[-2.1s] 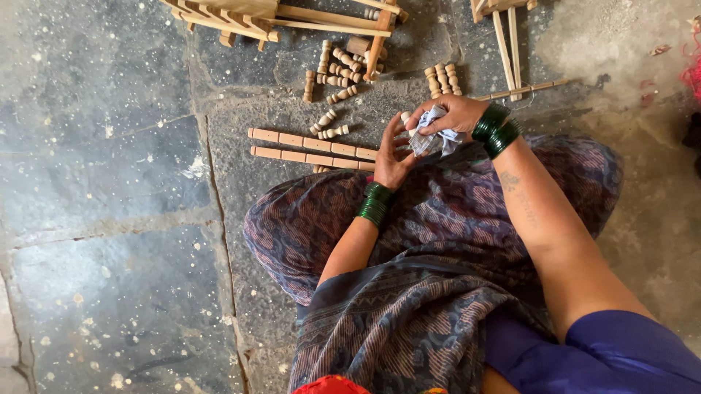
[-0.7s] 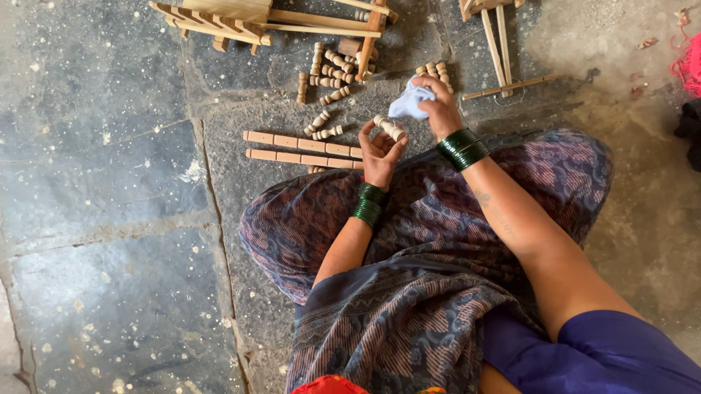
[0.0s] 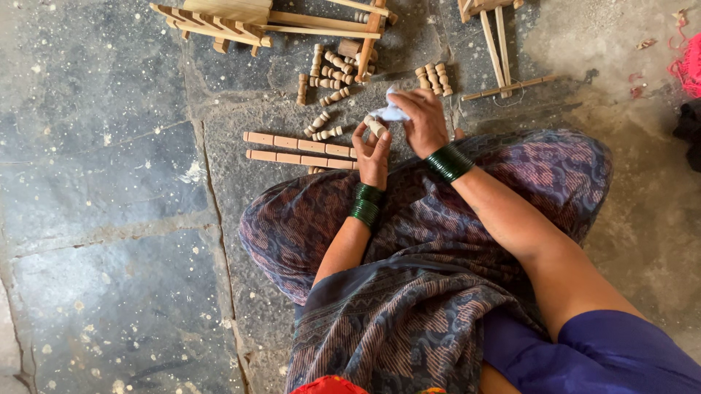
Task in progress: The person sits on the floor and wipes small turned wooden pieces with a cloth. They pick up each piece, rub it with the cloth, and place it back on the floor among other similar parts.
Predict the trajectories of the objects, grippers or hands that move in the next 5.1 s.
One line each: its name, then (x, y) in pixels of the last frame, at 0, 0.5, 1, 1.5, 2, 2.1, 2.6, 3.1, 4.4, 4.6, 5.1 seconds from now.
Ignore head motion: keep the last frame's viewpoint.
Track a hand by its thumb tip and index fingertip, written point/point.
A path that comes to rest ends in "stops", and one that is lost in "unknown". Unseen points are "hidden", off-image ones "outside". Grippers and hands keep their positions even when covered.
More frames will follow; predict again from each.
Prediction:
light blue cloth: (392, 109) (393, 120) (409, 107) (423, 125) (421, 123) (424, 119) (433, 105) (420, 107) (408, 119) (407, 141) (411, 127)
turned wooden spindle: (376, 126) (377, 127) (384, 128) (386, 129) (388, 130) (388, 130) (389, 129) (394, 132) (398, 143) (381, 133) (391, 131)
left hand: (386, 134)/(367, 121) (385, 134)/(367, 120) (398, 141)/(372, 119) (402, 145)/(371, 117) (405, 145)/(374, 116) (405, 145)/(374, 116) (405, 143)/(375, 115) (408, 146)/(380, 117) (413, 159)/(393, 122) (400, 150)/(371, 119) (400, 142)/(379, 118)
right hand: (406, 114)/(394, 99) (390, 137)/(391, 115) (408, 112)/(413, 101) (410, 120)/(412, 124) (405, 128)/(410, 126) (409, 120)/(413, 121) (426, 113)/(418, 85) (420, 114)/(409, 92) (406, 125)/(398, 122) (404, 148)/(400, 141) (408, 131)/(402, 122)

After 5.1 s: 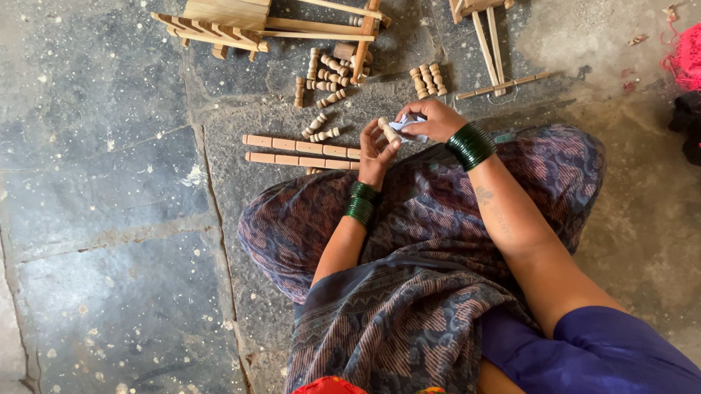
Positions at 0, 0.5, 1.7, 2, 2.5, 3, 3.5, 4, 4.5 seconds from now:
left hand: (398, 144)/(377, 120) (396, 142)/(378, 116) (407, 155)/(392, 119) (404, 150)/(385, 118) (403, 149)/(379, 117) (394, 147)/(370, 115) (415, 162)/(386, 117) (415, 158)/(389, 120) (399, 144)/(380, 122)
right hand: (405, 132)/(400, 124) (396, 130)/(392, 124) (399, 123)/(397, 116) (400, 125)/(398, 119) (393, 131)/(392, 125) (391, 134)/(389, 125) (399, 149)/(401, 130) (398, 139)/(402, 131) (407, 137)/(396, 133)

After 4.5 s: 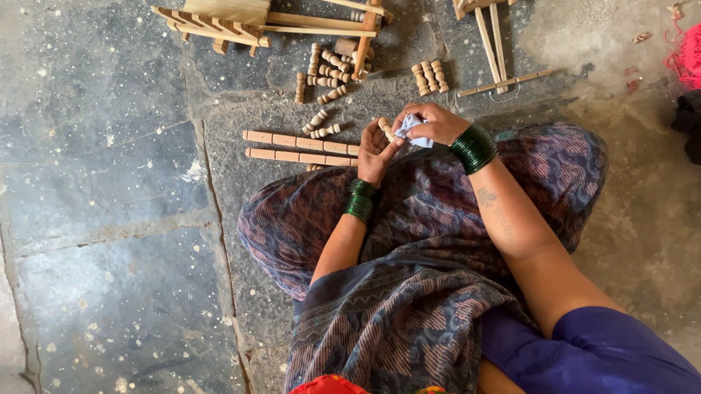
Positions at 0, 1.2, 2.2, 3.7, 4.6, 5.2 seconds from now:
turned wooden spindle: (389, 131) (402, 138) (401, 137) stops
left hand: (400, 142)/(381, 119) (415, 155)/(391, 121) (415, 153)/(387, 118) stops
right hand: (408, 134)/(397, 130) (403, 123)/(400, 119) (404, 121)/(399, 119) (402, 127)/(402, 124) stops

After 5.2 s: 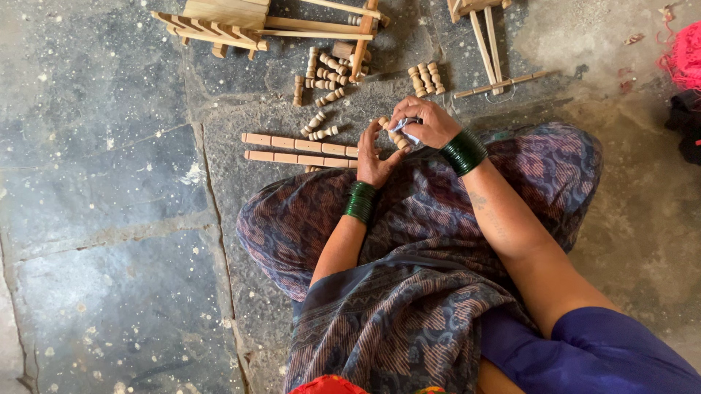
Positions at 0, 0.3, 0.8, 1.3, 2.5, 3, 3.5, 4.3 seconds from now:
right hand: (405, 130)/(394, 129) (406, 125)/(399, 126) (397, 127)/(395, 122) (392, 133)/(393, 128) (391, 139)/(397, 127) (391, 137)/(398, 127) (396, 131)/(397, 124) (402, 125)/(398, 121)

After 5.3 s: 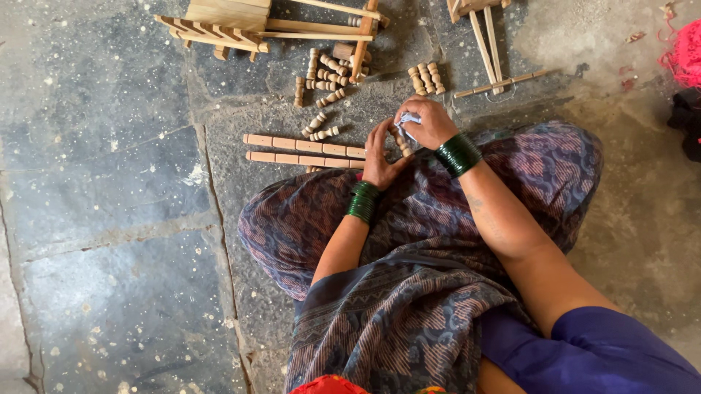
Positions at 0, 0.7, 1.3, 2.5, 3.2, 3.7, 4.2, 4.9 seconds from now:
light blue cloth: (409, 121) (408, 127) (404, 129) (414, 129) (443, 99) (462, 93) (457, 103) (460, 98)
turned wooden spindle: (400, 140) (391, 129) (388, 131) (393, 140) (418, 90) (449, 71) stops
left hand: (413, 158)/(390, 117) (404, 156)/(377, 118) (395, 145)/(388, 131) (396, 140)/(398, 136) (397, 147)/(388, 129) (405, 158)/(401, 143) (408, 161)/(406, 144) (413, 162)/(411, 146)
right hand: (403, 123)/(399, 122) (392, 132)/(390, 119) (390, 134)/(387, 122) (395, 133)/(393, 128) (425, 92)/(434, 88) (450, 75)/(469, 74) (447, 94)/(457, 83) (450, 85)/(461, 71)

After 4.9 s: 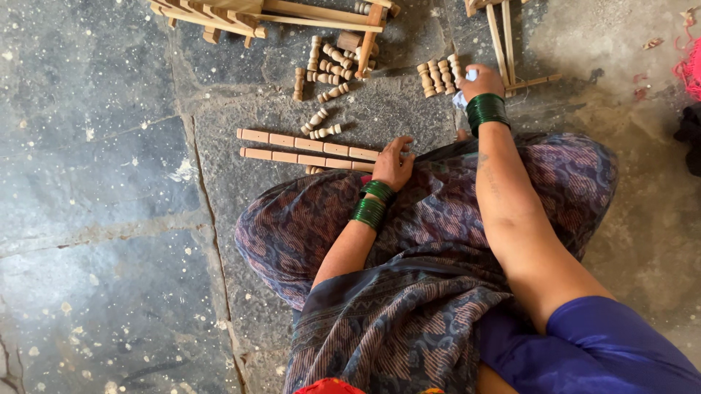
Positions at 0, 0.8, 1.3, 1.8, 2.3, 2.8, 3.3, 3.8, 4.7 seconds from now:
light blue cloth: (463, 91) (351, 138) (394, 121) (419, 126) (404, 103) (407, 118) (400, 114) (405, 110) (409, 103)
pale turned wooden spindle: (325, 131) (328, 131) (371, 119) (399, 134) (397, 124) (389, 138) (389, 132) (393, 129) (391, 123)
left hand: (411, 156)/(410, 139) (435, 167)/(431, 157) (424, 148)/(421, 144) (406, 142)/(399, 128) (400, 129)/(404, 121) (400, 133)/(390, 126) (380, 125)/(393, 131) (387, 127)/(396, 129) (377, 124)/(391, 129)
right hand: (454, 77)/(465, 63) (360, 141)/(343, 141) (398, 124)/(392, 125) (410, 132)/(406, 131) (389, 105)/(392, 92) (388, 108)/(396, 103) (387, 112)/(393, 114) (391, 106)/(397, 105) (400, 90)/(398, 92)

